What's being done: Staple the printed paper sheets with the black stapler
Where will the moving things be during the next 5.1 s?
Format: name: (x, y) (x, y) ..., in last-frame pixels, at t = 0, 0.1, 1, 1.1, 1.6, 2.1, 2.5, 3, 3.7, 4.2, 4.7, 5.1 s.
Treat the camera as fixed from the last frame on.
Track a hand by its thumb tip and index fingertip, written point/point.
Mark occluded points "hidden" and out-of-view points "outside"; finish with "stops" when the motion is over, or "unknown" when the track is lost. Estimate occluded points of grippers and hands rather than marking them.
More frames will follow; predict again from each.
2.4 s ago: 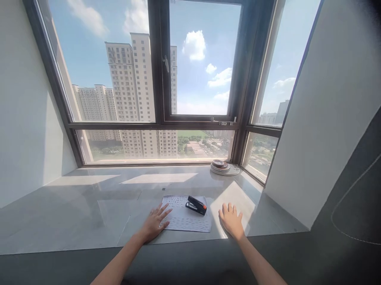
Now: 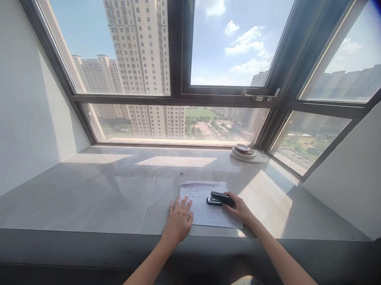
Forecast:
left hand: (191, 212)/(193, 201) (191, 212)/(193, 201) (191, 208)/(190, 201) (199, 204)/(202, 198) (206, 198)/(210, 192) (204, 188)/(204, 186) (206, 189)/(207, 189) (208, 189)/(208, 189) stops
right hand: (225, 203)/(222, 196) (225, 203)/(223, 196) (226, 204)/(223, 194) (226, 203)/(223, 194) (236, 196)/(229, 192) (234, 196)/(228, 189) (234, 197)/(225, 194) (234, 197)/(225, 194) (234, 198)/(224, 193) (234, 198)/(225, 194) (233, 195)/(226, 194) (233, 194)/(227, 195)

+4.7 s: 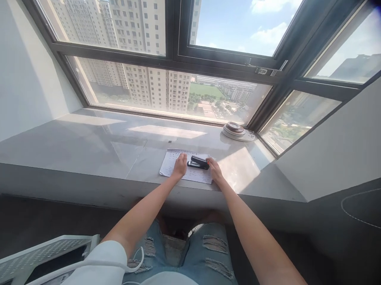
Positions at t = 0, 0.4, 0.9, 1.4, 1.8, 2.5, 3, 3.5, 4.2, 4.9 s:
left hand: (185, 154)/(189, 156) (186, 153)/(189, 157) (184, 154)/(188, 156) (185, 162)/(187, 155) (189, 161)/(186, 155) (187, 161)/(188, 160) (183, 162)/(186, 158) (196, 162)/(195, 167) (199, 169)/(192, 176) (197, 166)/(184, 169)
right hand: (209, 161)/(204, 161) (209, 161)/(205, 162) (202, 168)/(203, 163) (202, 170)/(201, 166) (209, 171)/(198, 160) (206, 168)/(203, 161) (200, 168)/(206, 171) (201, 168)/(202, 161) (202, 170)/(197, 167) (217, 152)/(217, 154)

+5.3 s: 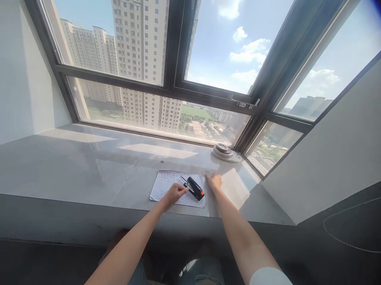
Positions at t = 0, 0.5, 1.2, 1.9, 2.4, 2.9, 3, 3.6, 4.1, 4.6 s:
small strip of staples: (162, 162) (162, 162) (162, 162) (166, 150) hidden hidden hidden hidden hidden hidden
left hand: (189, 189)/(177, 192) (178, 179)/(181, 187) (159, 164)/(164, 161) (165, 153)/(168, 151) (182, 169)/(188, 167) (185, 176)/(190, 175) (185, 175)/(188, 177) (186, 180)/(188, 182) stops
right hand: (207, 171)/(211, 173) (219, 198)/(221, 191) (220, 196)/(221, 190) (220, 196)/(220, 190) (221, 196)/(221, 190) (222, 197)/(221, 190) stops

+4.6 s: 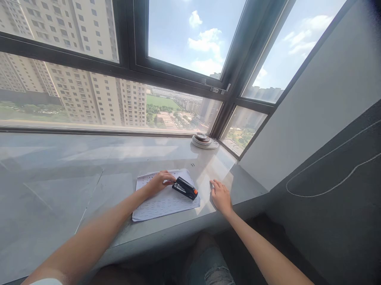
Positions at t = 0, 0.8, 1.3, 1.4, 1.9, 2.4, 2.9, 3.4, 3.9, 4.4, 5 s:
black stapler with orange button: (185, 188) (186, 188) (185, 188) (185, 189) (185, 189) (185, 188) (184, 186) (183, 186) (183, 187) (184, 187) (210, 186)
printed paper sheets: (165, 195) (165, 195) (165, 195) (165, 195) (165, 195) (165, 195) (165, 195) (165, 195) (165, 195) (165, 195) (193, 193)
left hand: (176, 183)/(178, 183) (175, 183)/(178, 184) (175, 183)/(177, 181) (175, 183)/(177, 180) (173, 183)/(176, 180) (169, 172)/(170, 173) (169, 173)/(171, 174) (173, 181)/(176, 180) (163, 167)/(155, 177) (148, 161)/(141, 171) (150, 161)/(143, 171)
right hand: (215, 189)/(211, 182) (215, 189)/(211, 182) (215, 189)/(211, 182) (215, 189)/(211, 182) (215, 189)/(211, 182) (215, 189)/(211, 182) (182, 187)/(182, 181) (182, 187)/(182, 182) (181, 187)/(183, 182) (183, 188)/(183, 181) (206, 187)/(208, 181)

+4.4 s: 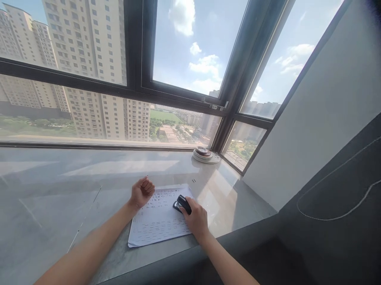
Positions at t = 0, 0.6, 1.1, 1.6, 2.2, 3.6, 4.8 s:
black stapler with orange button: (185, 206) (212, 205) (214, 207) (214, 207) (214, 207) (214, 207) (210, 205)
printed paper sheets: (164, 215) (194, 212) (197, 213) (197, 213) (197, 213) (197, 213) (194, 209)
left hand: (147, 177)/(140, 188) (150, 177)/(142, 188) (151, 178)/(143, 188) (151, 178)/(143, 188) (152, 178)/(143, 189) (62, 230)/(57, 220) (61, 231)/(59, 221)
right hand: (183, 206)/(184, 199) (208, 206)/(210, 198) (228, 198)/(230, 205) (227, 199)/(228, 205) (227, 199)/(228, 205) (227, 200)/(226, 204) (197, 191)/(193, 184)

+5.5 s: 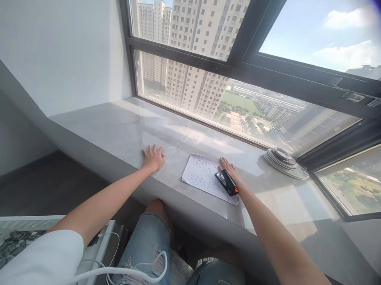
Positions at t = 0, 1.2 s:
black stapler with orange button: (227, 182) (202, 175)
printed paper sheets: (210, 178) (185, 171)
right hand: (219, 167)/(220, 159) (198, 161)/(202, 154)

